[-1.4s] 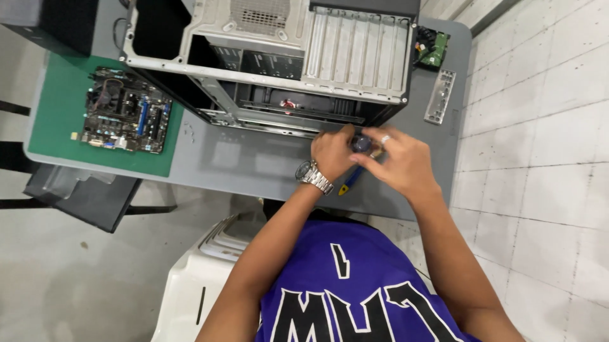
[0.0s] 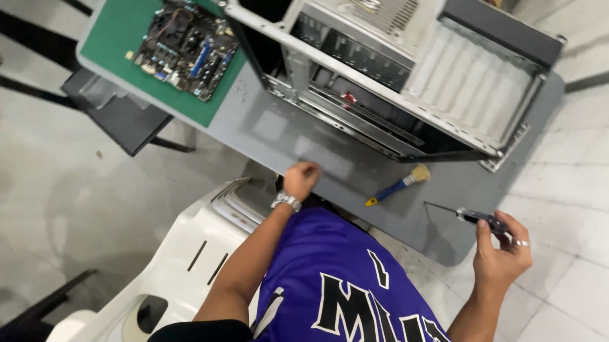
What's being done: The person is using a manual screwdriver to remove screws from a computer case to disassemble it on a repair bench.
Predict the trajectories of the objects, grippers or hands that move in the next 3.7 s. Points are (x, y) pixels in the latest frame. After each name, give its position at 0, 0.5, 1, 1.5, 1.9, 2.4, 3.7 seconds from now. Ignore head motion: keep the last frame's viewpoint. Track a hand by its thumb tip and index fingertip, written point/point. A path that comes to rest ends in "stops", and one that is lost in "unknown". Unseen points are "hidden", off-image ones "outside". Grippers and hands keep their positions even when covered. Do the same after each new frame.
screwdriver with dark handle: (473, 218) (468, 198) (472, 193) (433, 192) (431, 210) (417, 215) (427, 212)
left hand: (318, 172)/(319, 168) (252, 119)/(250, 117) (258, 104)/(254, 96) (260, 99)/(249, 81) (260, 91)/(257, 91) (250, 92)/(253, 94) (285, 155)/(275, 129)
right hand: (484, 220)/(499, 215) (474, 195)/(493, 191) (493, 192)/(517, 194) (449, 199)/(471, 203) (440, 216)/(458, 223) (423, 220)/(434, 233) (392, 184)/(403, 192)

